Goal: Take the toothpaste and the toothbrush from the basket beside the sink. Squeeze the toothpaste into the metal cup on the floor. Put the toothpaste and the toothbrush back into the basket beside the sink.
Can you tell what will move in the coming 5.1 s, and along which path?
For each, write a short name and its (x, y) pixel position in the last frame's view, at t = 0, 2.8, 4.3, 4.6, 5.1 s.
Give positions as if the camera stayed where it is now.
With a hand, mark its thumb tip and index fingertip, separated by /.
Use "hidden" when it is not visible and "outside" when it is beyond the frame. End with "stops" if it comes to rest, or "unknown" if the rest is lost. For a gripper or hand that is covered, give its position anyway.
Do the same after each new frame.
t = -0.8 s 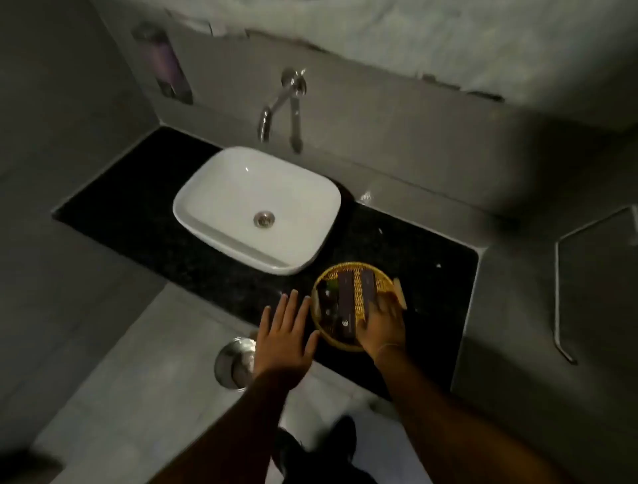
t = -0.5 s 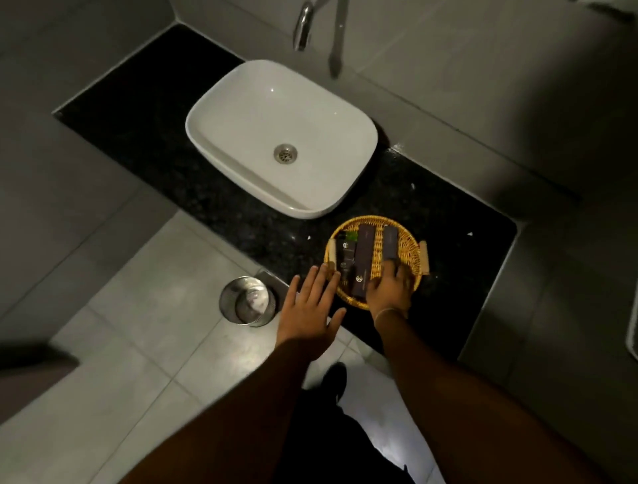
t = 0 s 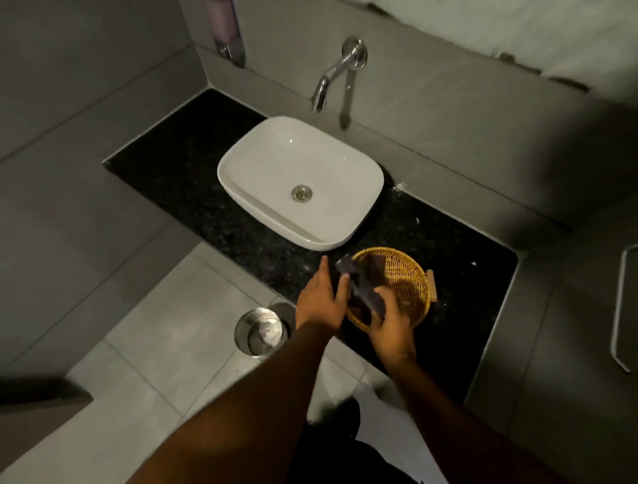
dark slim cardboard box: (361, 285) (310, 296) (254, 330) (248, 328) (248, 327)
white toothbrush: hidden hidden (289, 314) (304, 345) (308, 348)
small red toothpaste tube: hidden hidden (302, 334) (315, 367) (315, 371)
left hand: (345, 276)/(326, 256) (348, 338)/(339, 318) (253, 340)/(240, 334) (246, 329)/(239, 329) (245, 340)/(242, 336)
right hand: (373, 316)/(374, 292) (338, 355)/(332, 373) (295, 340)/(308, 356) (304, 369)/(313, 387) (307, 373)/(314, 394)

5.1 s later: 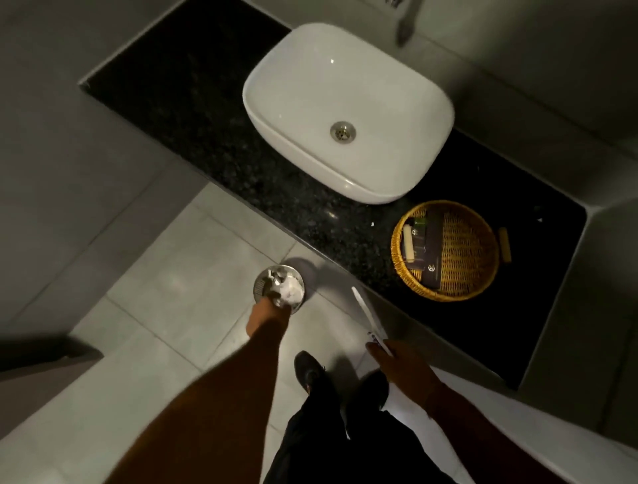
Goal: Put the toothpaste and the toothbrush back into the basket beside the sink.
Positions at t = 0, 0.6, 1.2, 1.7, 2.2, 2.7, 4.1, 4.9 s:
white toothbrush: (369, 316) (469, 267) (495, 261) (509, 251) (525, 253) (503, 253) (511, 260) (511, 260)
small red toothpaste tube: (379, 341) (447, 288) (472, 289) (456, 268) (450, 261) (431, 255) (459, 243) (490, 259)
left hand: (287, 305)/(280, 299) (430, 288)/(428, 295) (472, 275)/(467, 286) (454, 251)/(453, 262) (446, 245)/(450, 255) (430, 240)/(429, 247) (451, 229)/(458, 244) (451, 246)/(449, 243)
right hand: (368, 343)/(382, 367) (435, 292)/(435, 310) (465, 292)/(458, 301) (491, 274)/(484, 274) (493, 253)/(490, 250) (477, 231)/(485, 245) (459, 224)/(451, 224) (499, 262)/(488, 260)

